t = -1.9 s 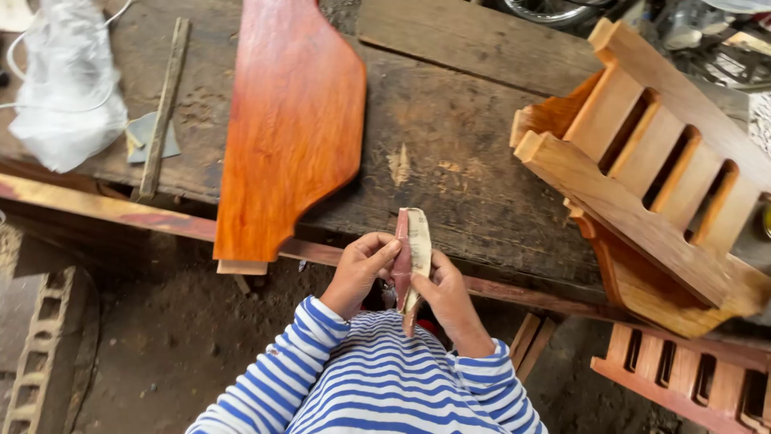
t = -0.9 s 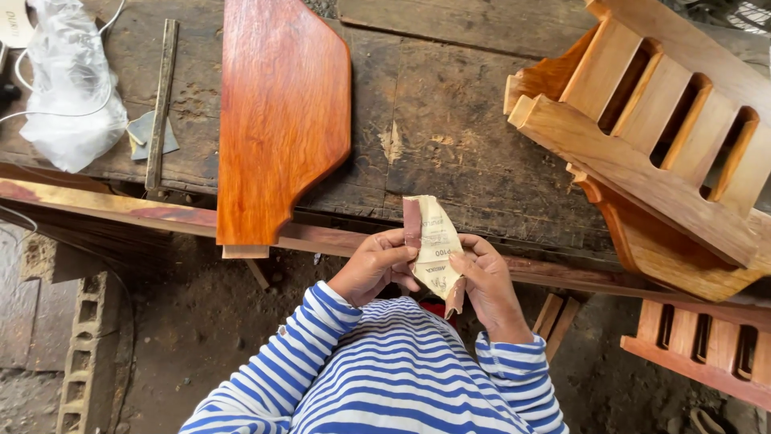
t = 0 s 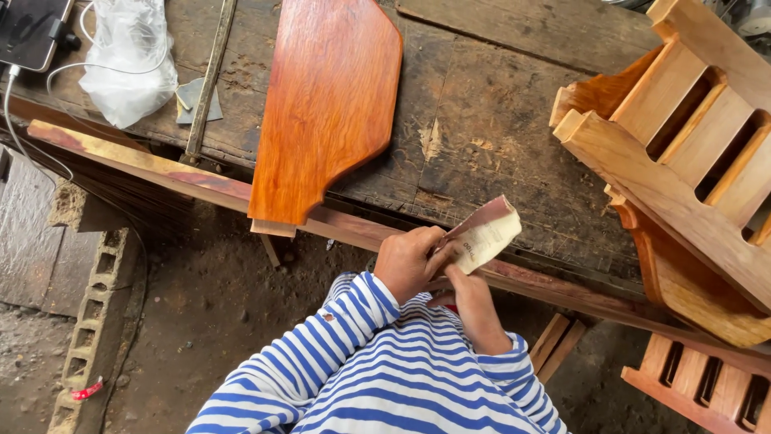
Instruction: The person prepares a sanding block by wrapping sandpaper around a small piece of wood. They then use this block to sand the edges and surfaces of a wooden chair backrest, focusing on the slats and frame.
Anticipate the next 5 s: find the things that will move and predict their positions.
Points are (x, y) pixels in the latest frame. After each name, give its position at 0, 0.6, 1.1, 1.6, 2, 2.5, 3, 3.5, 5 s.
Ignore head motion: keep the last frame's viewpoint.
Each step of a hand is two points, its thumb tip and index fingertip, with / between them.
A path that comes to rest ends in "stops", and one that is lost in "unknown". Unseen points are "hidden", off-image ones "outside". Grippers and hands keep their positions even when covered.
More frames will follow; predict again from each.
reddish sandpaper sheet: (476, 241) (471, 255) (490, 238) (460, 223) (479, 255) (486, 234) (478, 233) (483, 240) (515, 259)
thin wooden stick: (211, 72) (211, 72) (211, 72) (211, 72) (211, 72) (211, 72) (211, 72) (211, 72) (533, 221)
left hand: (455, 246)/(441, 248) (462, 248)/(453, 255) (463, 249)/(463, 239) (449, 229)/(440, 229) (468, 258)/(459, 259) (450, 299)/(470, 256) (447, 244)/(443, 229) (382, 191)/(381, 182) (494, 296)/(482, 246)
right hand: (443, 263)/(432, 265) (431, 292)/(425, 279) (455, 268)/(444, 280) (473, 280)/(475, 272) (491, 255)/(494, 242) (482, 244)/(489, 223) (473, 246)/(484, 222) (481, 252)/(495, 229) (508, 256)/(528, 247)

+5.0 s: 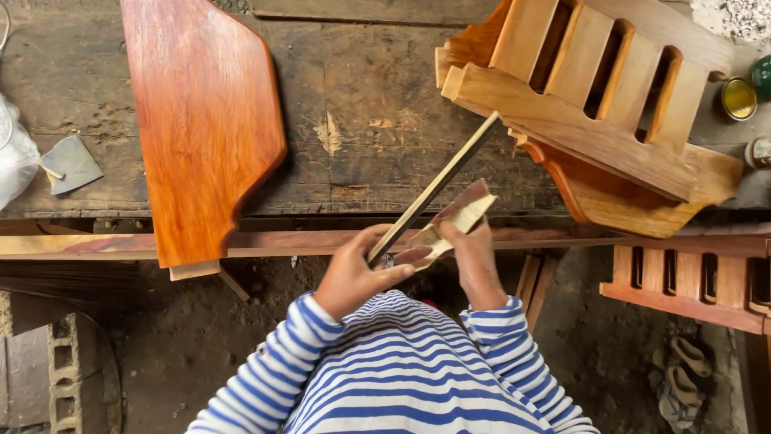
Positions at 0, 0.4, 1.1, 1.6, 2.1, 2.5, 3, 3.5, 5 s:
reddish sandpaper sheet: (448, 225) (439, 219) (409, 176) (402, 165) (411, 184) (424, 181) (429, 186) (417, 180) (423, 178)
thin wooden stick: (431, 189) (433, 168) (414, 131) (398, 182) (402, 172) (416, 185) (412, 199) (403, 197) (399, 190)
left hand: (420, 270)/(399, 226) (415, 233)/(402, 225) (383, 184)/(373, 172) (347, 222)/(341, 221) (357, 202)/(339, 205) (374, 211)/(354, 210) (377, 212)/(355, 211) (378, 210)/(356, 210) (375, 202)/(355, 203)
right hand: (439, 225)/(458, 210) (433, 220)/(450, 207) (430, 191)/(424, 181) (443, 163)/(443, 164) (451, 181)/(450, 177) (462, 183)/(464, 179) (449, 179)/(453, 176) (438, 178)/(440, 169) (422, 205)/(422, 192)

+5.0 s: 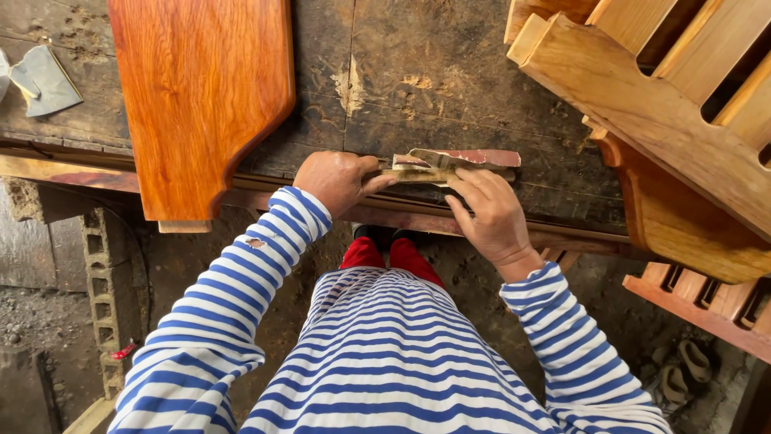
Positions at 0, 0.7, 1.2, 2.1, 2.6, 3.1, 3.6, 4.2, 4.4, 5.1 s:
reddish sandpaper sheet: (455, 163) (454, 199) (461, 197) (465, 164) (475, 162) (454, 170) (481, 188) (489, 180) (489, 189) (493, 196)
thin wooden stick: (422, 176) (440, 218) (445, 215) (476, 174) (479, 155) (473, 172) (423, 200) (461, 184) (457, 193) (459, 199)
left hand: (391, 180)/(370, 174) (395, 233)/(383, 226) (403, 229)/(391, 228) (415, 212)/(418, 208) (429, 216)/(431, 215) (410, 237)/(411, 224) (359, 218)/(362, 205) (390, 203)/(395, 190) (405, 205)/(410, 192) (409, 206)/(413, 197)
right hand: (446, 195)/(449, 181) (449, 224)/(439, 212) (454, 218)/(450, 208) (475, 187)/(474, 179) (442, 215)/(463, 205) (478, 217)/(480, 202) (539, 182)/(523, 175) (543, 177)/(546, 155) (546, 181)/(552, 159) (552, 178)/(552, 166)

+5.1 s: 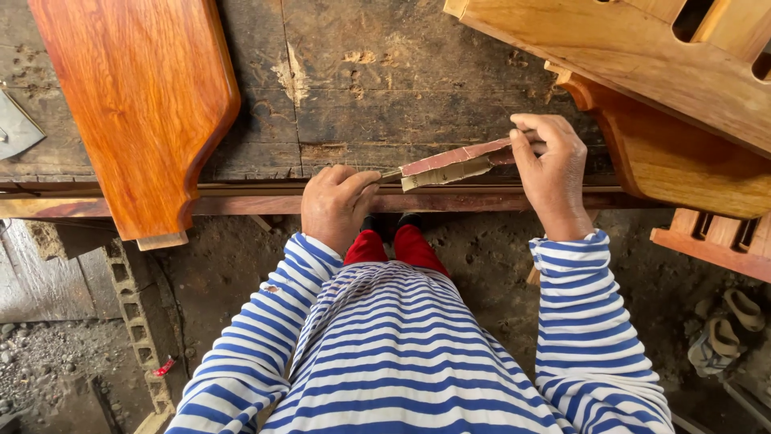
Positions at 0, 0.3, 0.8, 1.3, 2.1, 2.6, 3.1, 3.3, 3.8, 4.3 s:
reddish sandpaper sheet: (459, 163) (457, 163) (459, 163) (453, 181) (439, 131) (449, 128) (439, 129) (441, 126) (444, 125) (450, 127)
thin wooden stick: (424, 171) (424, 176) (421, 182) (414, 169) (402, 146) (403, 147) (404, 147) (404, 146) (414, 142) (419, 141)
left hand: (376, 187)/(378, 177) (392, 189)/(393, 179) (398, 191)/(401, 180) (397, 198)/(401, 188) (388, 157)/(390, 148) (390, 158)/(389, 155) (389, 164)/(391, 156) (391, 161)/(391, 142) (403, 169)/(405, 145) (413, 156)/(416, 149)
right hand: (517, 133)/(514, 120) (499, 138)/(509, 128) (455, 191)/(460, 175) (461, 187)/(461, 171) (443, 122)/(440, 113) (441, 157)/(442, 144) (435, 146)/(437, 132) (435, 142)/(437, 135) (436, 145)/(437, 138) (462, 142)/(455, 135)

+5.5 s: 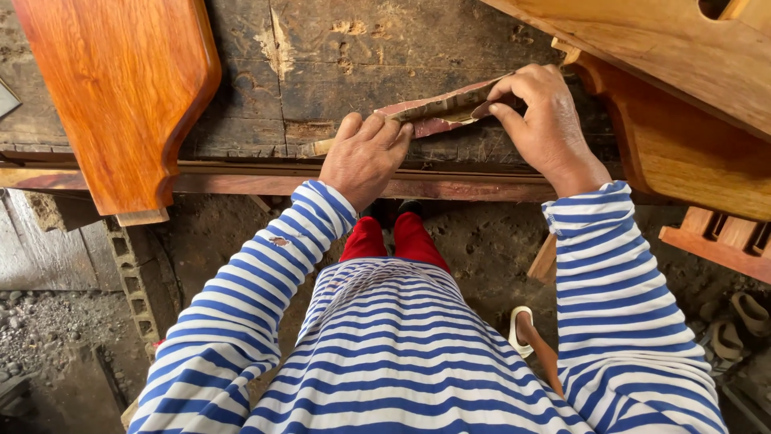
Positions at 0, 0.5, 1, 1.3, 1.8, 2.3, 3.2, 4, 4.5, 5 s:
reddish sandpaper sheet: (443, 108) (438, 111) (438, 105) (440, 106) (434, 106) (432, 99) (429, 95) (428, 92) (433, 102) (423, 180)
thin wooden stick: (407, 122) (400, 122) (395, 120) (396, 120) (393, 122) (393, 122) (393, 110) (387, 110) (389, 105) hidden
left hand: (398, 145)/(408, 125) (397, 144)/(408, 124) (398, 136)/(405, 123) (394, 138)/(407, 123) (398, 127)/(404, 125) (403, 125)/(406, 123) (409, 96)/(400, 104) (415, 110)/(403, 104) (410, 104)/(405, 105) (408, 184)/(411, 169)
right hand: (490, 107)/(493, 98) (486, 110)/(499, 96) (468, 126)/(466, 110) (459, 122)/(452, 113) (446, 115)/(447, 108) (438, 109)/(449, 111) (439, 88)/(450, 98) (431, 83)/(443, 63) (442, 114)/(447, 94) (432, 191)/(430, 178)

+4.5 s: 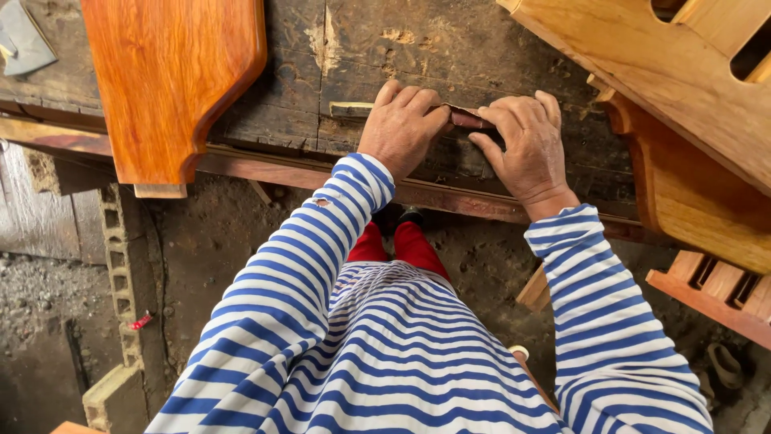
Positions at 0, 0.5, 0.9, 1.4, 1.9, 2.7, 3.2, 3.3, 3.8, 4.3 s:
reddish sandpaper sheet: (467, 118) (450, 191) (421, 275) (479, 305) (612, 344) (619, 302) (596, 216) (586, 205) (519, 218) (509, 226)
slatted wooden chair backrest: (681, 54) (681, 54) (681, 54) (681, 54) (681, 54) (681, 54) (681, 54) (681, 54) outside outside
left hand: (444, 116)/(439, 117) (435, 193)/(439, 179) (418, 285)/(410, 265) (469, 312)/(453, 302) (602, 350)/(573, 334) (600, 304)/(572, 301) (564, 254)/(552, 272) (560, 248)/(554, 256) (511, 265)/(504, 256) (511, 278)/(508, 267)
right hand: (473, 131)/(482, 113) (459, 203)/(457, 190) (430, 289)/(436, 283) (498, 299)/(499, 310) (645, 327)/(642, 347) (662, 275)/(667, 304) outside outside outside outside

